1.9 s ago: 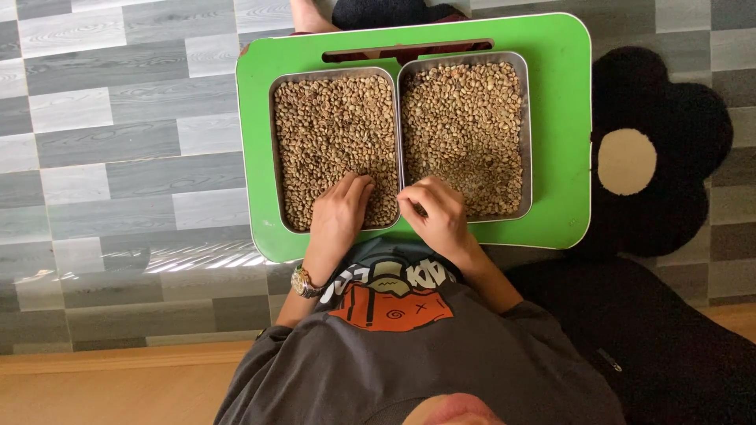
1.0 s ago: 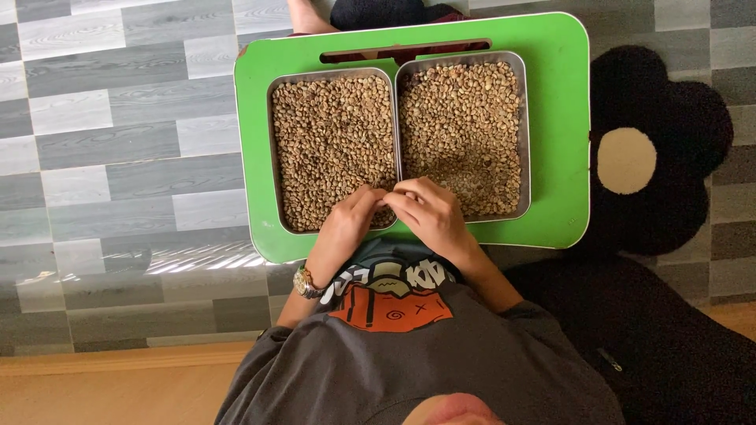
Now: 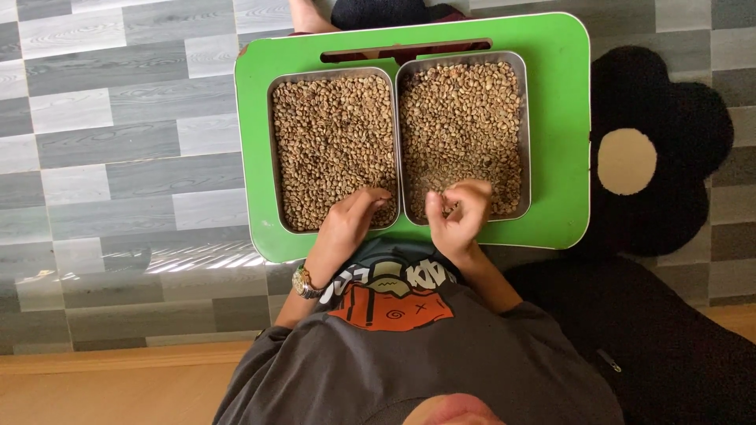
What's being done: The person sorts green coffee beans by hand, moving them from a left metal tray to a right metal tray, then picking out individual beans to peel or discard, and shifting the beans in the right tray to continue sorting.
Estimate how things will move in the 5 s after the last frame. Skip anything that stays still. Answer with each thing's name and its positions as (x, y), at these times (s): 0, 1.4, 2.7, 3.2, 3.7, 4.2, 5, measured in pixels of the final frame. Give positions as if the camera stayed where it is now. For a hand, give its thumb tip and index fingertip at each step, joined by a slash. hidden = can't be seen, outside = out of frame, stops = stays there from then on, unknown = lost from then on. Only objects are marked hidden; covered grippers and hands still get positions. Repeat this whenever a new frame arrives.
left hand: (380, 200)/(387, 198) (392, 209)/(405, 211) (390, 211)/(396, 207) (395, 208)/(394, 209) (390, 206)/(403, 203) stops
right hand: (433, 189)/(442, 191) (404, 201)/(397, 198) (443, 182)/(451, 192) (398, 203)/(399, 203) (402, 201)/(398, 204) (401, 199)/(397, 198) (403, 200)/(396, 193)

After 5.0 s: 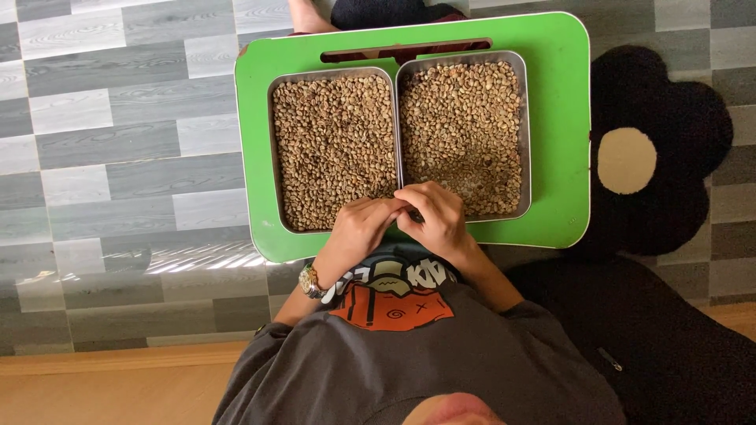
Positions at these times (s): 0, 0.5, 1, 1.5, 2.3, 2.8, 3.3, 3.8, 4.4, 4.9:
left hand: (394, 209)/(404, 205) (396, 211)/(410, 206) (390, 213)/(405, 206) (396, 210)/(401, 205) (390, 207)/(389, 203) stops
right hand: (403, 199)/(396, 193) (399, 208)/(394, 198) (408, 196)/(406, 198) (420, 189)/(424, 181) (392, 206)/(394, 207) (389, 213)/(385, 213) (391, 211)/(387, 212) (388, 210)/(385, 211) (393, 205)/(391, 208) (392, 208)/(390, 208)

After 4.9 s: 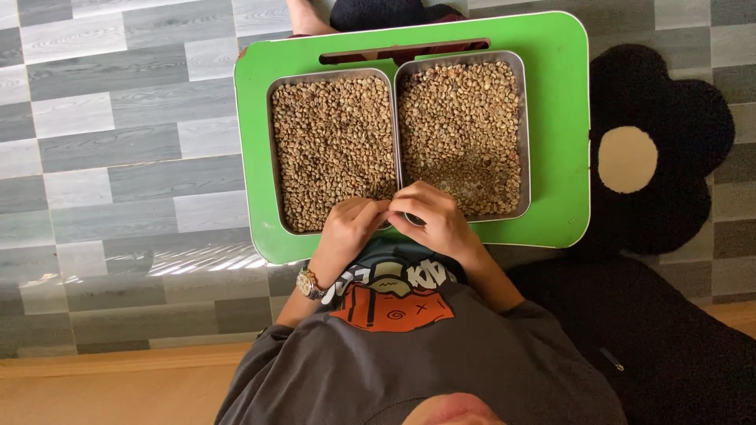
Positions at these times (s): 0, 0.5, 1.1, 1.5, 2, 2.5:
left hand: (385, 207)/(388, 206) (389, 208)/(388, 206) (391, 207)/(393, 198) (386, 205)/(393, 179) (391, 208)/(403, 185) (394, 213)/(395, 183)
right hand: (391, 208)/(390, 209) (397, 205)/(393, 207) (443, 188)/(445, 180) (382, 213)/(390, 210) (388, 208)/(396, 215) (390, 211)/(386, 216)

